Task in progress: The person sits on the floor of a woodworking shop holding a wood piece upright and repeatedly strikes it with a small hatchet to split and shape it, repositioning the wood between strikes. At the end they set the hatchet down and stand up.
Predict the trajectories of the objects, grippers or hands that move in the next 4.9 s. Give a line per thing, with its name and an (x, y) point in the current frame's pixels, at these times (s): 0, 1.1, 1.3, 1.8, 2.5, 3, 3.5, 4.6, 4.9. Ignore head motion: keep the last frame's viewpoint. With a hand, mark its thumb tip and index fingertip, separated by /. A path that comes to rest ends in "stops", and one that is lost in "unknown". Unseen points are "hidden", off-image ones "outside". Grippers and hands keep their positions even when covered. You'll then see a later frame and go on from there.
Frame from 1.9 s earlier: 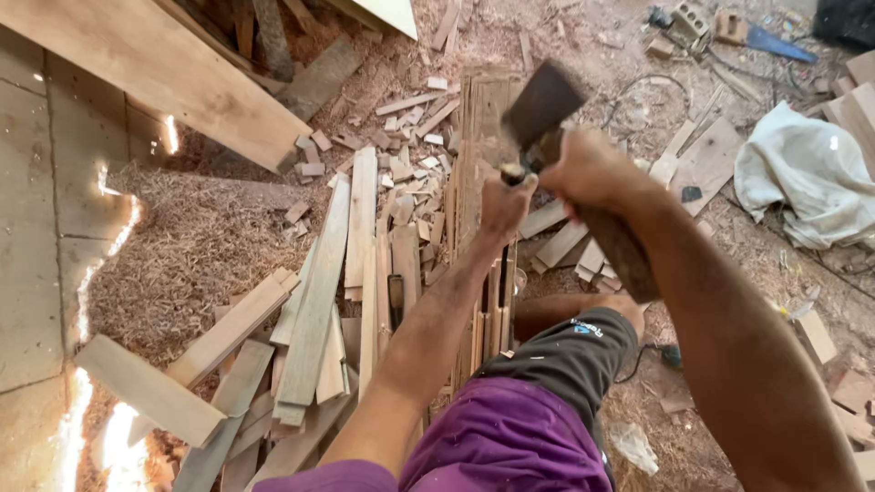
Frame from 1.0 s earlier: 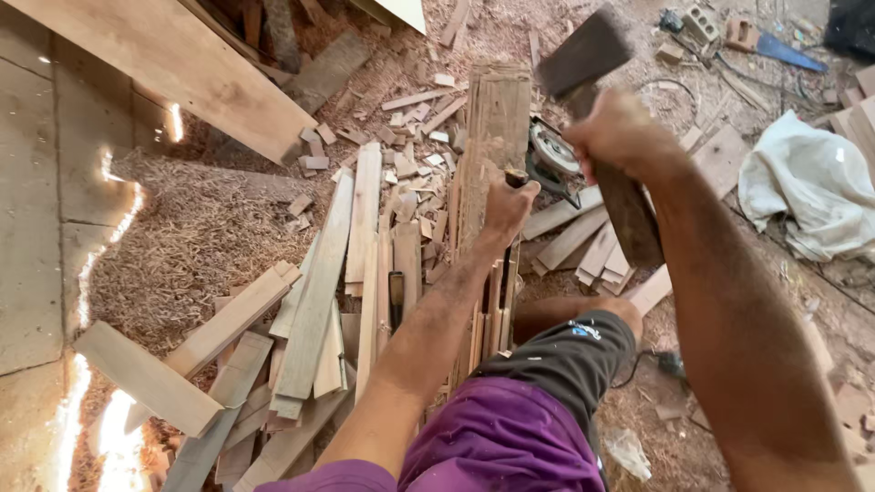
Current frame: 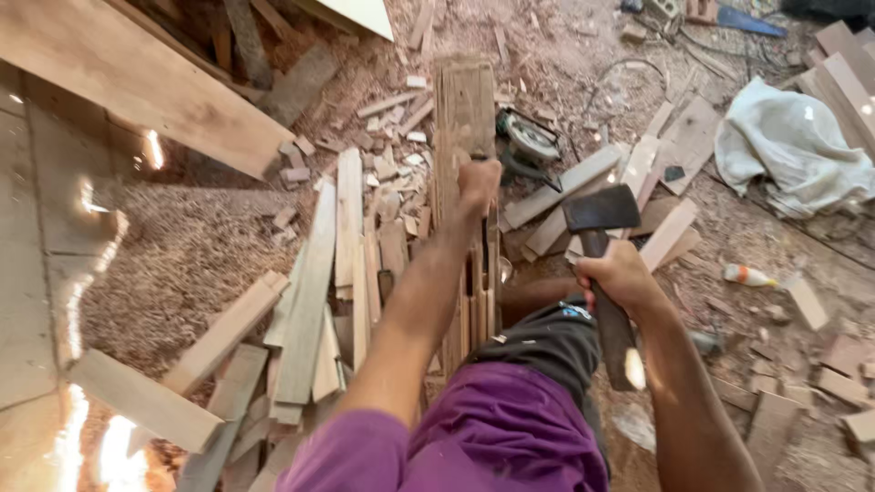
hatchet with dark wooden handle: (602, 267) (596, 302) (597, 306) (540, 248) (527, 260) (589, 297) (520, 274) (607, 299) (631, 249)
chisel with round wooden handle: (479, 189) (463, 238) (462, 243) (492, 250) (491, 301) (490, 337) hidden (487, 255) (493, 226)
left hand: (504, 163)/(476, 163) (490, 207)/(486, 231) (487, 210)/(484, 234) (518, 221)/(518, 225) (519, 210)/(517, 213) (528, 334)/(506, 334) (519, 236)/(521, 233) (520, 231)/(505, 253) (525, 197)/(510, 223)
right hand: (578, 268)/(584, 278) (568, 307)/(575, 318) (567, 308)/(576, 319) (529, 264)/(541, 275) (513, 272)/(531, 239) (561, 308)/(573, 306) (507, 284)/(522, 262) (578, 305)/(583, 298) (596, 263)/(606, 240)

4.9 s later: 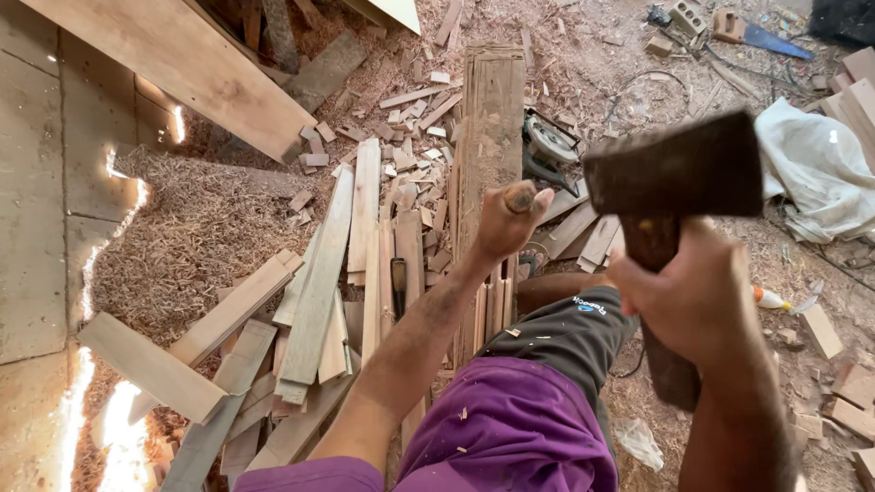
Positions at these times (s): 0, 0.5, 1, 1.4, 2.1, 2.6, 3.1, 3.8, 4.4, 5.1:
hatchet with dark wooden handle: (659, 243) (592, 118) (571, 106) (555, 139) (630, 182) (618, 203) (541, 210) (542, 149) (553, 103) (607, 191)
chisel with round wooden handle: (513, 219) (521, 173) (513, 179) (514, 185) (476, 170) (467, 210) (499, 221) (492, 196) (479, 196) (495, 214)
left hand: (548, 191)/(530, 217) (546, 139)/(545, 156) (537, 154)/(536, 164) (535, 161)/(537, 171) (508, 140)/(508, 156) (496, 184)/(491, 211) (535, 196)/(533, 201) (517, 154)/(518, 158) (507, 160)/(500, 170) (514, 196)/(513, 206)
right hand: (622, 255)/(633, 233) (561, 142)/(579, 133) (542, 137)/(555, 139) (538, 149)/(553, 152) (601, 196)/(611, 199) (587, 218)/(598, 217) (534, 234)/(542, 211) (537, 182)/(544, 163) (531, 140)/(540, 133) (583, 210)/(594, 219)

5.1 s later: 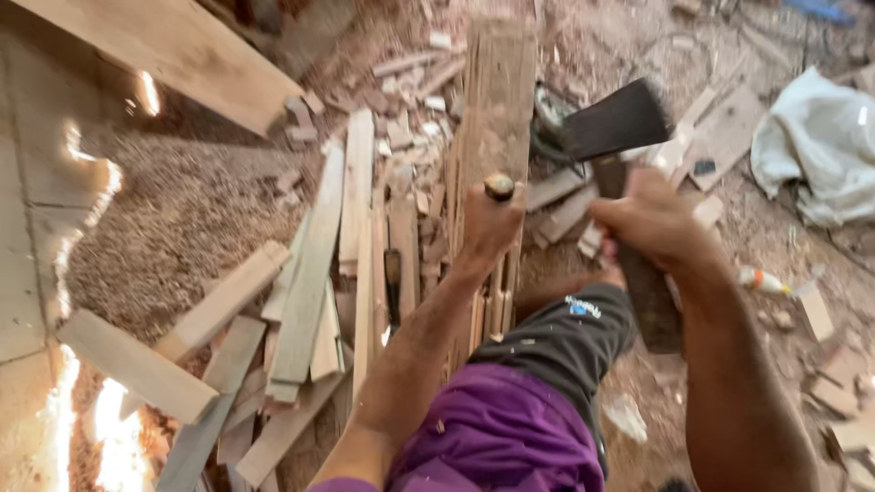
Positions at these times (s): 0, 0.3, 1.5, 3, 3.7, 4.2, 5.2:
hatchet with dark wooden handle: (619, 194) (722, 263) (540, 151) (622, 43) (644, 77) (605, 59) (526, 162)
chisel with round wooden handle: (496, 208) (467, 196) (501, 181) (497, 184) (496, 182) (499, 184) (492, 201)
left hand: (517, 188)/(515, 199) (515, 151)/(509, 196) (529, 142)/(521, 160) (523, 148)/(518, 171) (525, 147)/(525, 175) (521, 148)/(518, 167) (515, 162)/(516, 178)
right hand: (592, 214)/(603, 223) (675, 268)/(681, 280) (537, 184)/(550, 181) (572, 46)/(583, 55) (601, 108)/(620, 112) (577, 92)/(593, 90) (533, 173)/(546, 175)

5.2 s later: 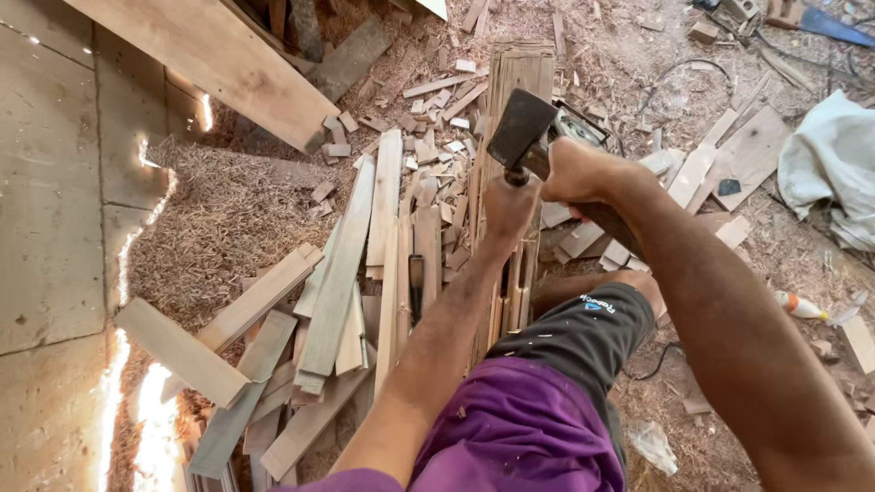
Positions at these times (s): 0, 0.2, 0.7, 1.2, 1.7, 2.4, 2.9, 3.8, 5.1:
hatchet with dark wooden handle: (544, 167) (586, 171) (674, 106) (577, 179) (611, 275) (590, 286) (577, 287) (589, 267) (572, 110)
chisel with round wooden handle: (513, 208) (518, 196) (513, 208) (513, 202) (508, 202) (483, 182) (486, 195) (535, 171) (521, 169)
left hand: (534, 171)/(535, 186) (530, 182)/(528, 194) (532, 170)/(531, 190) (537, 188)/(534, 207) (529, 164)/(522, 184) (510, 148)/(511, 169) (508, 166)/(511, 188) (559, 149)/(559, 163) (543, 133)/(541, 147)
right hand: (551, 177)/(563, 180) (581, 198)/(580, 176) (633, 132)/(650, 110) (577, 204)/(574, 195) (587, 280)/(597, 283) (564, 283)/(573, 290) (555, 289)/(564, 291) (567, 272)/(577, 266) (563, 142)/(577, 127)

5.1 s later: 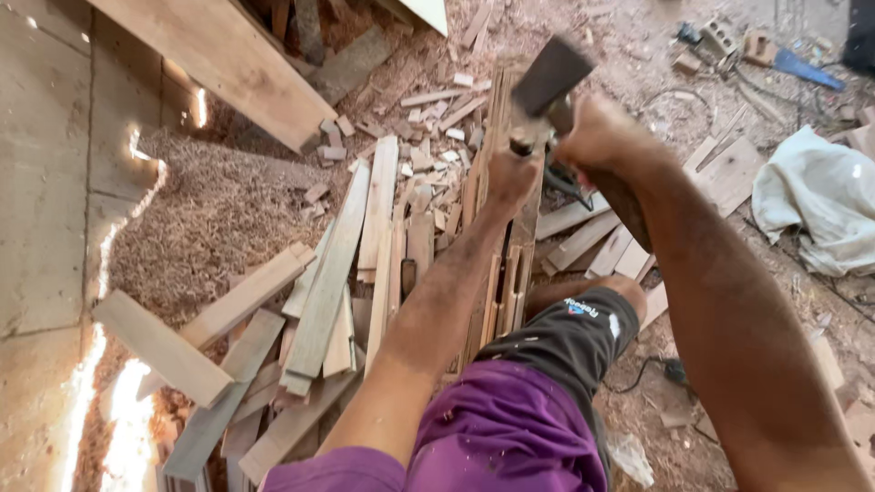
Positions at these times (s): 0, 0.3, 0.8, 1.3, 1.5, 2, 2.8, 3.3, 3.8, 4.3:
hatchet with dark wooden handle: (569, 126) (552, 179) (628, 201) (624, 233) (636, 261) (724, 330) (545, 297) (616, 345) (576, 326) (610, 352)
chisel with round wooden handle: (515, 180) (513, 214) (488, 205) (494, 254) (493, 266) (502, 267) (499, 295) (497, 313) (498, 288) (494, 348)
left hand: (539, 148)/(536, 161) (536, 179)/(535, 195) (517, 184)/(521, 196) (524, 227)/(514, 253) (524, 243)/(518, 266) (526, 238)/(520, 262) (551, 264)/(534, 265) (546, 294)/(530, 304) (534, 289)/(531, 290) (514, 328)/(505, 346)
right hand: (560, 156)/(572, 143) (547, 205)/(552, 195) (599, 225)/(612, 226) (595, 258)/(605, 247) (605, 282)/(617, 274) (650, 345)/(672, 313) (545, 310)/(559, 298) (585, 344)/(599, 323) (551, 322)/(558, 308) (583, 357)/(605, 336)

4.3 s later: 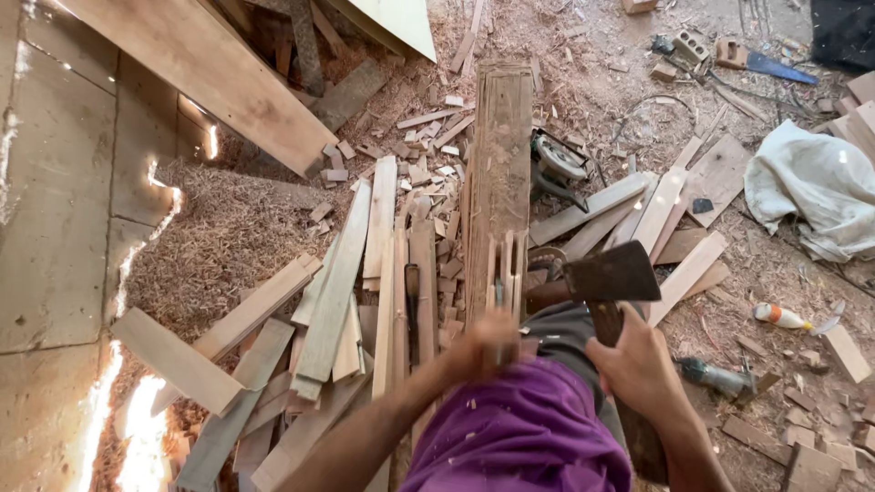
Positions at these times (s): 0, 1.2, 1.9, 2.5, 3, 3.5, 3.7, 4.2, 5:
hatchet with dark wooden handle: (612, 328) (647, 284) (549, 181) (537, 173) (532, 172) (616, 269) (598, 287) (585, 295) (592, 302)
chisel with round wooden handle: (499, 335) (510, 233) (505, 203) (508, 215) (504, 214) (502, 207) (499, 212) (498, 211) (485, 224)
left hand: (517, 312)/(510, 333) (541, 211)/(521, 236) (531, 164)/(531, 178) (530, 183)/(527, 199) (530, 183)/(524, 207) (519, 194)/(519, 201) (514, 176)/(517, 185) (524, 184)/(524, 192) (515, 198)/(503, 227)
right hand: (587, 335)/(607, 315) (612, 300)/(626, 293) (546, 207)/(555, 182) (539, 199)/(547, 198) (534, 198)/(539, 201) (592, 277)/(600, 282) (579, 295)/(586, 303) (565, 296)/(573, 299) (571, 302)/(578, 307)

